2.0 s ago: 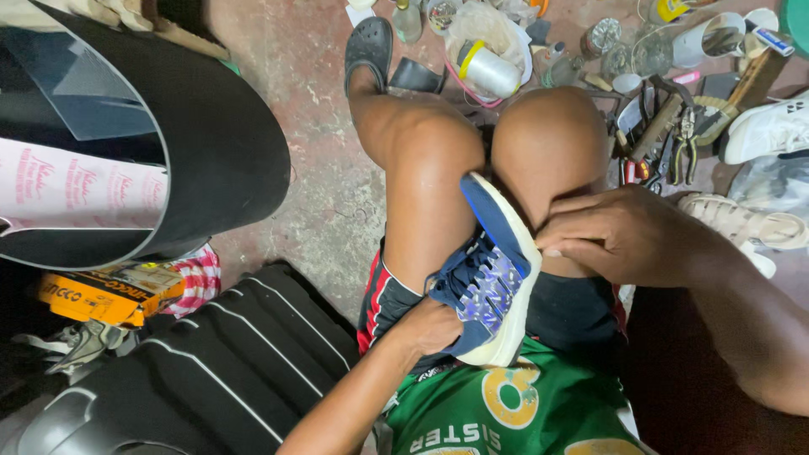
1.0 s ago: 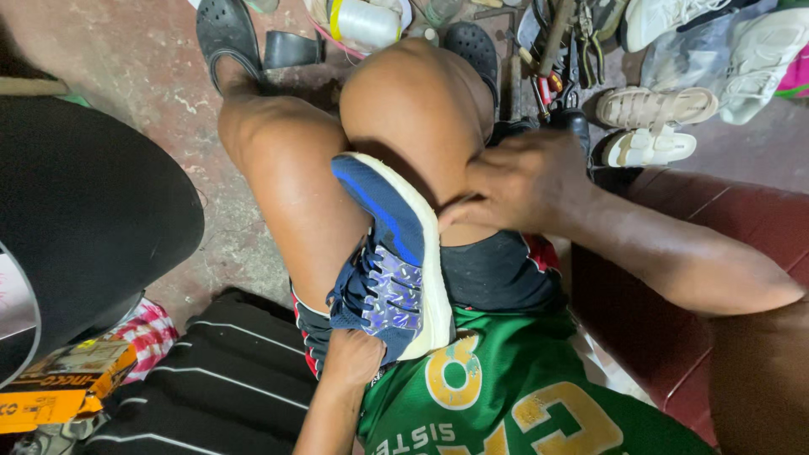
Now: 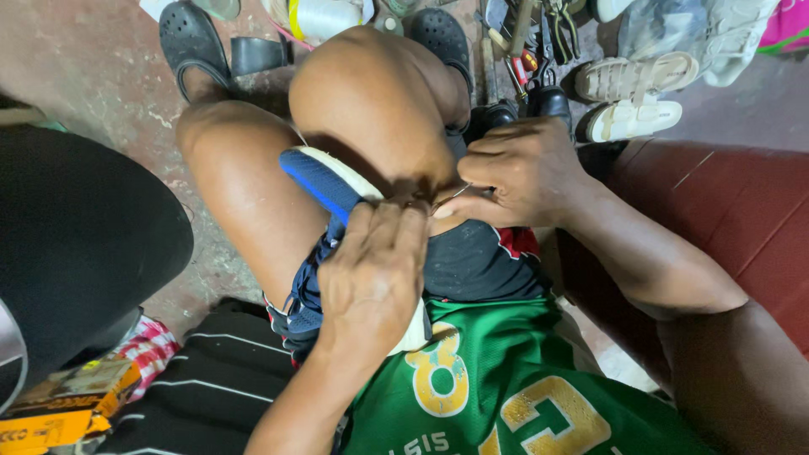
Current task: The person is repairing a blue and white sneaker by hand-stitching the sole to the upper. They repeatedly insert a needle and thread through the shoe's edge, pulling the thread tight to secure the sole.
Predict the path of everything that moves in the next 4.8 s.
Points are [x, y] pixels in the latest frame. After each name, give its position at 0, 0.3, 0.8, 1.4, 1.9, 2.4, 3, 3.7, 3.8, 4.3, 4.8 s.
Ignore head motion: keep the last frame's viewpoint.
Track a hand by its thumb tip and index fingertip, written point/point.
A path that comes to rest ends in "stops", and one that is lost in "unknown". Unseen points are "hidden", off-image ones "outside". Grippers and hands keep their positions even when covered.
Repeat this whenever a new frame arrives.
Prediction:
blue and white sneaker: [339, 200] [346, 200] [344, 250] [321, 209] [338, 208] [332, 197] [333, 193] [354, 254] [354, 254] [359, 248] [347, 248]
wooden-handled stitching awl: [470, 187] [465, 212] [421, 235] [434, 226] [483, 250] [502, 245] hidden hidden hidden [444, 213] [430, 196]
black stitching thread: [442, 197] [455, 223] [372, 249] [409, 246] [419, 239] [416, 252] [415, 228] [414, 202] [420, 200] [463, 218] [425, 180]
left hand: [421, 227]/[415, 219] [385, 243]/[374, 224] [301, 303]/[268, 238] [344, 262]/[346, 223] [421, 259]/[408, 193] [394, 251]/[347, 188] [428, 259]/[372, 180] [342, 343]/[340, 336] [309, 370]/[310, 359] [356, 313]/[353, 327] [279, 376]/[291, 395]
right hand: [441, 226]/[488, 187] [423, 255]/[420, 215] [395, 244]/[398, 241] [436, 258]/[436, 263] [450, 283]/[453, 284] [447, 277]/[462, 270] [468, 142]/[470, 139] [449, 198]/[421, 174] [466, 182]/[432, 156] [397, 250]/[394, 176] [390, 238]/[386, 178]

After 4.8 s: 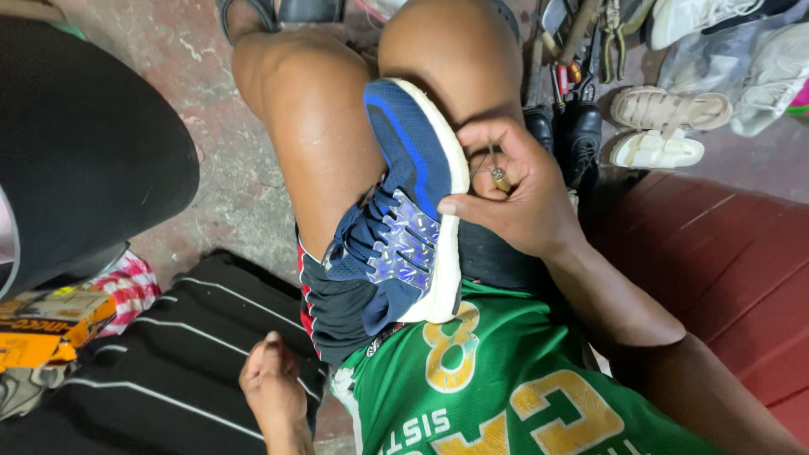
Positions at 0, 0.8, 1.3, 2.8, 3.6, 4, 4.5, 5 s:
blue and white sneaker: [411, 209] [405, 212] [404, 213] [435, 203] [399, 251] [394, 251] [380, 247] [408, 230]
wooden-handled stitching awl: [499, 178] [540, 204] [513, 182] [557, 112] [476, 199] [433, 246] [455, 205] [465, 174]
black stitching thread: [483, 164] [476, 175] [492, 179] [493, 118] [509, 134] [509, 134] [509, 134] hidden
left hand: [274, 332]/[283, 353] [372, 268]/[383, 277] [366, 278]/[357, 285] [485, 300]/[457, 247] [340, 326]/[365, 234] [338, 334]/[368, 242] [372, 338]/[372, 278] [425, 331]/[416, 298]
right hand: [446, 211]/[458, 150] [511, 242]/[509, 130] [496, 188]/[499, 180] [526, 116]/[526, 139] [532, 221]/[516, 200] [482, 247]/[457, 223] [504, 212]/[472, 192] [508, 178]/[474, 162]

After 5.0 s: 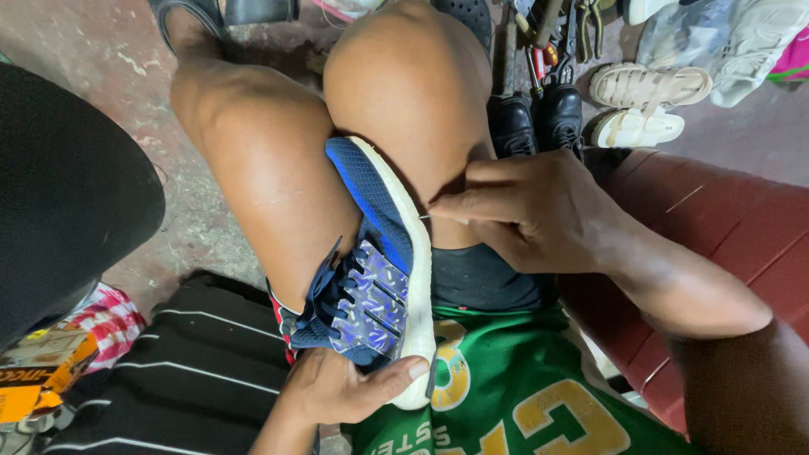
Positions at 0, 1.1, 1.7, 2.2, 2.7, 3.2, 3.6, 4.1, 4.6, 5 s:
blue and white sneaker: [379, 272] [380, 270] [371, 278] [388, 259] [375, 266] [356, 250] [397, 249] [393, 243] [398, 247] [404, 259]
wooden-handled stitching awl: [430, 215] hidden [475, 217] [491, 200] [489, 210] [510, 222] hidden hidden hidden hidden
left hand: [411, 371]/[399, 334] [415, 339]/[406, 304] [203, 358]/[208, 366] [306, 332]/[293, 326] [328, 340]/[330, 340] [319, 339]/[329, 357] [368, 315]/[384, 294] [388, 306]/[399, 280] [390, 295]/[408, 274] [396, 299]/[416, 280]
right hand: [476, 213]/[438, 202] [423, 203]/[428, 207] [438, 218]/[433, 216] [459, 202]/[456, 198] [455, 213]/[443, 207] [461, 225]/[448, 215] [501, 224]/[479, 217] [478, 216]/[460, 206] [471, 215]/[445, 211] [467, 222]/[444, 219]

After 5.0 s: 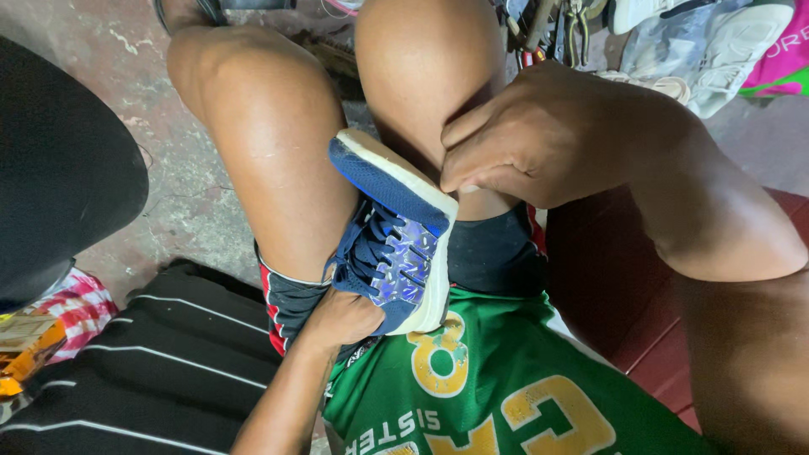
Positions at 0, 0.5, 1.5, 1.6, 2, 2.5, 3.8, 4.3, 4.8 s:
blue and white sneaker: [402, 238] [394, 239] [375, 221] [375, 220] [377, 225] [415, 149] [388, 152] [450, 203] [443, 214]
wooden-handled stitching awl: hidden hidden hidden hidden [519, 106] [540, 160] [556, 199] [514, 210] [478, 220]
black stitching thread: hidden hidden hidden hidden [460, 142] [477, 170] [477, 217] [477, 222] [497, 113]
left hand: [393, 278]/[413, 260] [394, 283]/[412, 261] [361, 289]/[368, 281] [361, 288]/[369, 287] [358, 308]/[367, 314] [473, 230]/[448, 198] [477, 232]/[481, 141] [494, 235]/[464, 119] [452, 243]/[447, 183]
right hand: [476, 186]/[454, 184] [463, 188]/[442, 187] [434, 190]/[479, 157] [436, 186]/[489, 155] [485, 128]/[558, 112] [497, 191]/[559, 164] [516, 233]/[517, 228] [563, 22]/[583, 25] [500, 199]/[478, 168]

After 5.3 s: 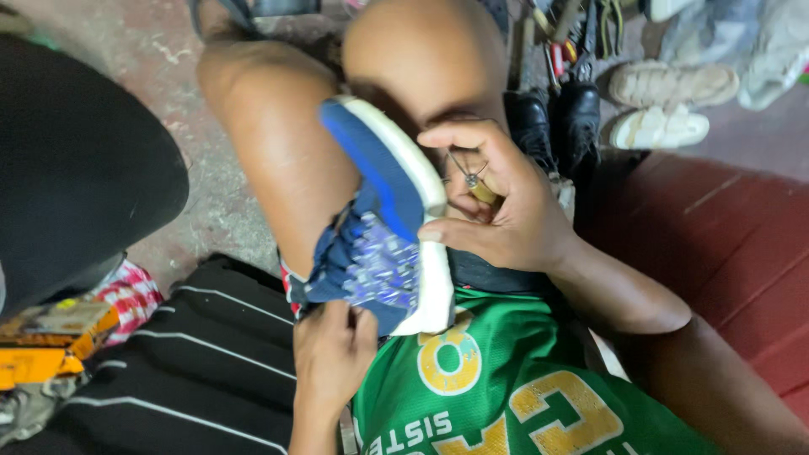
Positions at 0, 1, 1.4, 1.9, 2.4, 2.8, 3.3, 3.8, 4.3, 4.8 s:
blue and white sneaker: [386, 225] [411, 211] [413, 210] [403, 213] [400, 217] [407, 210] [381, 230] [375, 238] [391, 234] [389, 235]
wooden-handled stitching awl: [478, 187] [485, 166] [484, 164] [476, 162] [473, 165] [482, 172] [526, 191] [482, 185] [560, 120] [440, 181]
black stitching thread: [465, 164] [496, 143] [494, 144] [487, 137] [465, 134] [451, 132] [436, 130] [445, 187] [507, 160] [483, 159]
left hand: [364, 307]/[354, 320] [356, 278]/[339, 286] [326, 297]/[328, 301] [328, 299]/[316, 292] [304, 327]/[300, 350] [384, 289]/[373, 306] [365, 285]/[374, 266] [361, 293]/[351, 284] [377, 284]/[391, 273] [383, 300]/[390, 302]
right hand: [426, 236]/[430, 141] [438, 200]/[452, 123] [439, 200]/[447, 118] [433, 202]/[435, 120] [426, 207]/[432, 126] [430, 206]/[440, 119] [488, 241]/[488, 115] [452, 215]/[456, 197] [542, 143]/[519, 164] [395, 167]/[432, 176]

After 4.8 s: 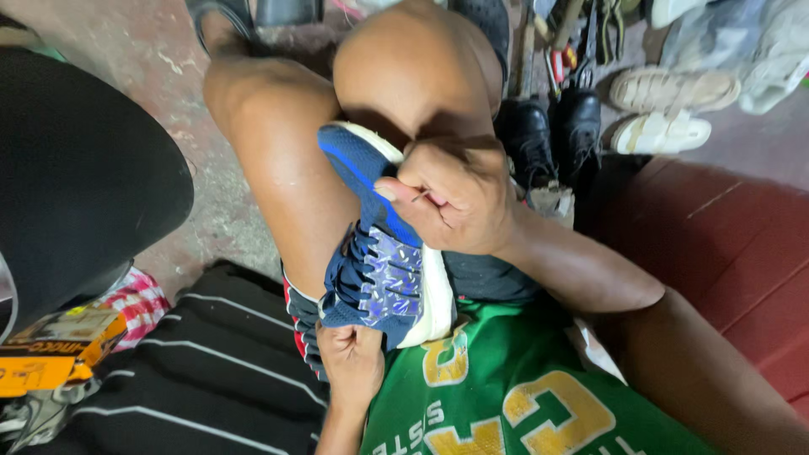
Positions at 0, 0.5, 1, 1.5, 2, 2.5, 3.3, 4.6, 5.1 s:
blue and white sneaker: [382, 243] [394, 220] [349, 280] [362, 291] [374, 294] [358, 274] [355, 273] [369, 269] [379, 268]
wooden-handled stitching awl: [423, 193] [465, 136] [515, 155] [362, 300] [422, 233] [447, 220] [485, 201] [454, 209] [546, 173]
black stitching thread: [463, 172] [443, 171] [425, 171] [425, 171] [387, 252] [406, 212] [406, 204] hidden [458, 192]
left hand: [377, 308]/[385, 309] [460, 330]/[427, 244] [290, 374]/[297, 305] [279, 403]/[270, 355] [311, 367]/[335, 302] [310, 356]/[324, 280] [327, 360]/[335, 289] [337, 342]/[349, 314] [279, 346]/[294, 356]
right hand: [378, 181]/[416, 189] [423, 134]/[448, 155] [516, 118]/[476, 112] [411, 292]/[373, 280] [400, 244]/[398, 232] [439, 222]/[426, 194] [454, 210]/[445, 182] [405, 251]/[419, 195] [499, 173]/[522, 180]

